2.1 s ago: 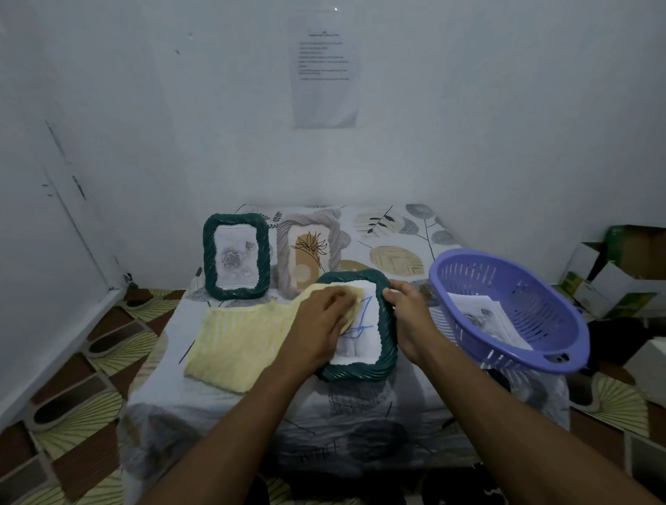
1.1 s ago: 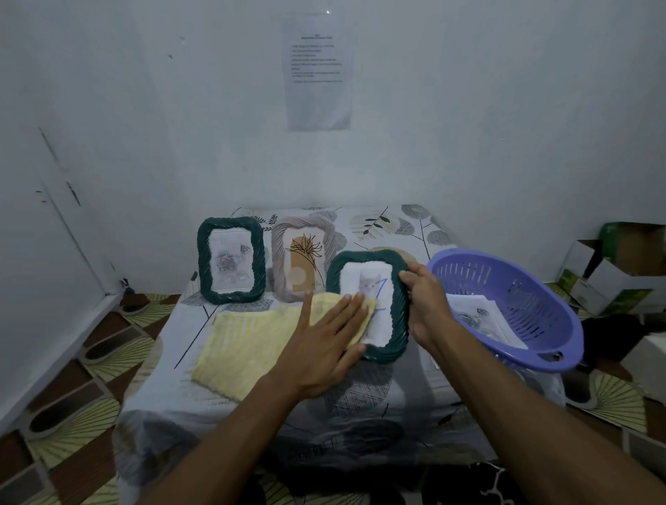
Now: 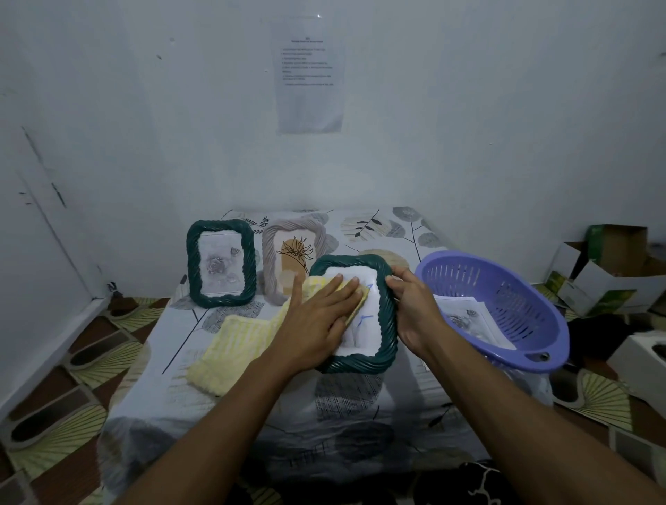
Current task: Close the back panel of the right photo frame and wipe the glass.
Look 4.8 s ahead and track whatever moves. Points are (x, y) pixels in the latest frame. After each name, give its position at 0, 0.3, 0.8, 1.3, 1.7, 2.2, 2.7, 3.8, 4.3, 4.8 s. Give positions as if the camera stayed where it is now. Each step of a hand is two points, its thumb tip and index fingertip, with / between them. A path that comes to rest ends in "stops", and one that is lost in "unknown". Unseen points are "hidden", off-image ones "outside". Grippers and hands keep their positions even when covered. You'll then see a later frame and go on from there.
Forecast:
green photo frame with kitten picture: (353, 313) (349, 322) (350, 322) (353, 324) (353, 322) (348, 324) (346, 325) (336, 308) (329, 301) (365, 252)
yellow towel: (260, 342) (260, 348) (267, 358) (265, 360) (256, 362) (248, 356) (250, 357) (175, 366) (178, 348) (178, 348)
left hand: (344, 312)/(362, 286) (360, 324)/(369, 297) (364, 337)/(363, 301) (357, 340)/(364, 307) (342, 334)/(351, 300) (325, 307)/(322, 274) (334, 306)/(331, 275) (243, 335)/(239, 317) (293, 274)/(305, 289) (335, 233)/(349, 241)
right hand: (386, 280)/(376, 270) (381, 286)/(371, 276) (381, 287)/(373, 277) (386, 289)/(377, 280) (383, 289)/(375, 278) (377, 290)/(369, 278) (376, 291)/(366, 280) (373, 279)/(368, 266) (367, 275)/(362, 261) (392, 218)/(386, 225)

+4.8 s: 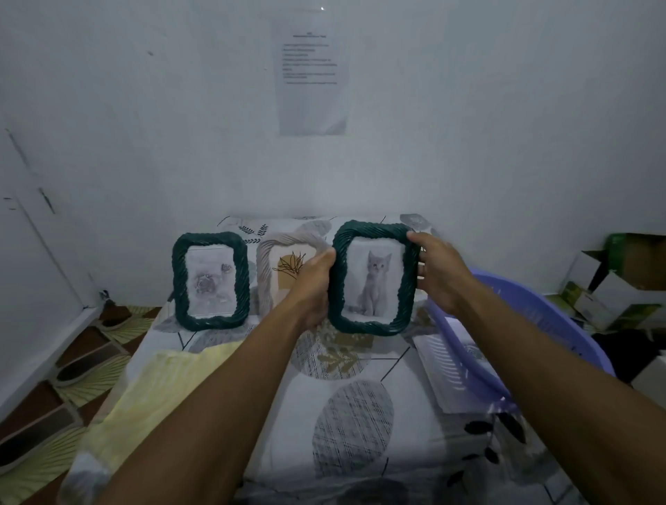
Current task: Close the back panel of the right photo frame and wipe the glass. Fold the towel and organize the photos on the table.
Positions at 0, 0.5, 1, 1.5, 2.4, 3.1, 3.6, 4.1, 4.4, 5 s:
green photo frame with kitten picture: (374, 278) (375, 251) (369, 257) (372, 260) (363, 324) stops
yellow towel: (156, 394) (156, 394) (156, 394) (156, 394) (156, 394) (250, 371) (298, 357) (303, 374) (284, 367) (283, 350)
left hand: (339, 252)/(354, 261) (321, 244)/(307, 223) (326, 265)/(306, 228) (331, 266)/(314, 223) (282, 389)/(275, 354) (274, 339)/(280, 348) (287, 378)/(278, 373) (270, 381)/(264, 373) (236, 354)/(234, 359) (213, 352)/(223, 333)
right hand: (404, 235)/(396, 243) (400, 233)/(395, 241) (399, 238)/(395, 245) (401, 234)/(398, 243) (345, 382)/(346, 356) (302, 342)/(296, 307) (361, 284)/(354, 283) (382, 321)/(376, 291) (350, 366)/(353, 357) (355, 306)/(353, 310)

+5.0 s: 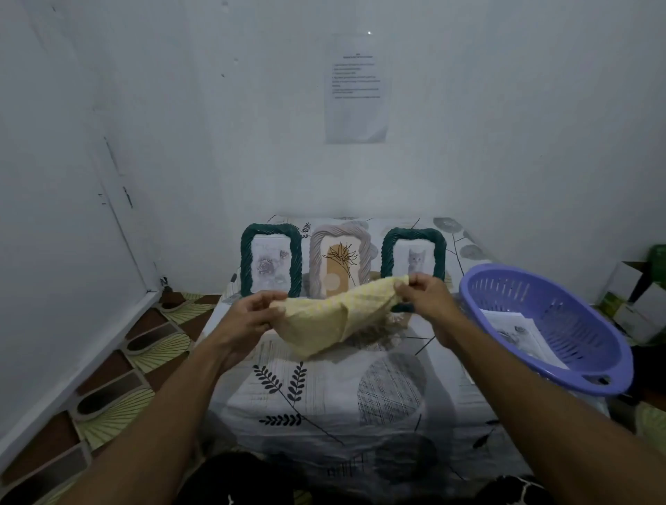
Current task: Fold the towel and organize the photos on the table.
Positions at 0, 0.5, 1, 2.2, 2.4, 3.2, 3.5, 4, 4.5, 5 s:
yellow towel: (335, 318) (373, 290) (373, 275) (377, 287) (372, 275) (373, 321) (372, 315) (363, 301) (362, 279) (362, 355)
left hand: (283, 313)/(289, 300) (306, 264)/(307, 259) (295, 233)/(301, 235) (316, 225)/(317, 227) (300, 216)/(299, 221) (358, 249)/(351, 247) (372, 262)/(375, 249) (360, 261)/(363, 248) (334, 238)/(336, 235) (335, 357)/(335, 356)
right hand: (396, 285)/(395, 288) (440, 259)/(437, 245) (448, 233)/(446, 237) (434, 224)/(437, 232) (449, 218)/(449, 229) (388, 249)/(391, 260) (388, 251)/(377, 258) (391, 276)/(395, 241) (397, 240)/(395, 237) (396, 362)/(399, 359)

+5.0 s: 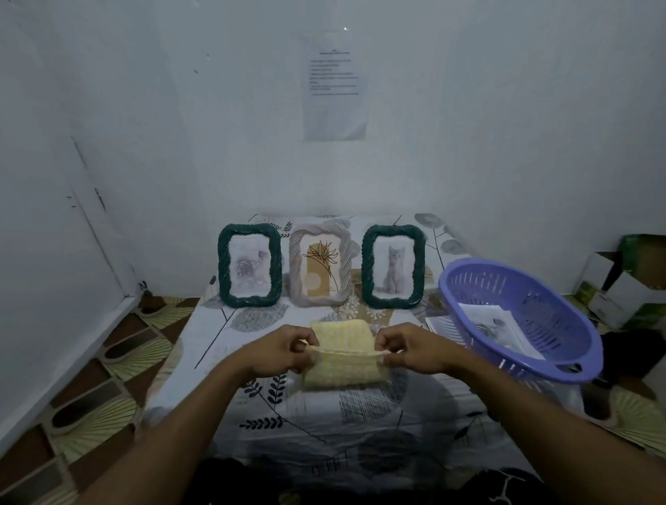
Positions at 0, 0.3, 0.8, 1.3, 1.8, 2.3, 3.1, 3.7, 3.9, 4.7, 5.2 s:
yellow towel: (343, 354) (340, 339) (339, 343) (332, 339) (260, 352) (229, 354) (212, 355) stops
small stack of white-backed photos: (445, 331) (445, 331) (445, 331) (445, 331) (445, 331) (445, 331) (445, 331) (445, 331) (461, 343) (418, 314) (391, 307)
purple plastic basket: (520, 320) (520, 320) (520, 320) (520, 320) (520, 320) (520, 320) (520, 320) (524, 317) (534, 316) (530, 315) (528, 313)
left hand: (315, 358)/(315, 357) (311, 317)/(311, 322) (314, 321)/(315, 309) (320, 341)/(300, 339) (247, 344)/(241, 333) (206, 345)/(208, 331) (288, 325)/(285, 313) (450, 347)/(421, 325) (467, 350)/(431, 323) (400, 324)/(403, 302) (371, 321)/(375, 288)
right hand: (376, 360)/(379, 357) (367, 313)/(368, 318) (362, 319)/(367, 312) (350, 335)/(356, 320) (272, 341)/(273, 333) (230, 350)/(236, 331) (325, 321)/(326, 308) (465, 319)/(473, 316) (474, 316)/(481, 313) (460, 314)/(468, 313) (411, 304)/(411, 282)

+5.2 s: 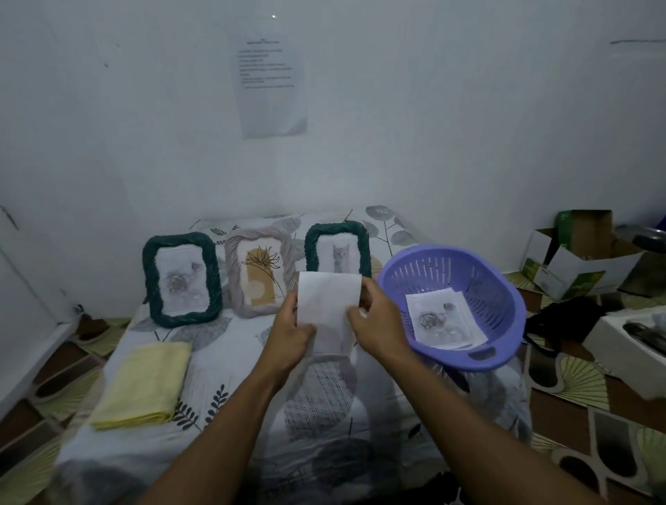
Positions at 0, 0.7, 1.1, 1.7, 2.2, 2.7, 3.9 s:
small stack of white-backed photos: (329, 312) (329, 322) (331, 318) (319, 303) (321, 319) (344, 291) (438, 321)
left hand: (312, 328)/(314, 292) (315, 320)/(313, 296) (322, 320)/(310, 297) (310, 301)/(318, 296) (309, 318)/(308, 302) (333, 285)/(337, 276) (406, 316)/(392, 288)
right hand: (351, 306)/(351, 283) (350, 310)/(344, 295) (352, 312)/(344, 294) (343, 289)/(340, 280) (342, 312)/(332, 294) (361, 277)/(353, 266) (453, 307)/(455, 305)

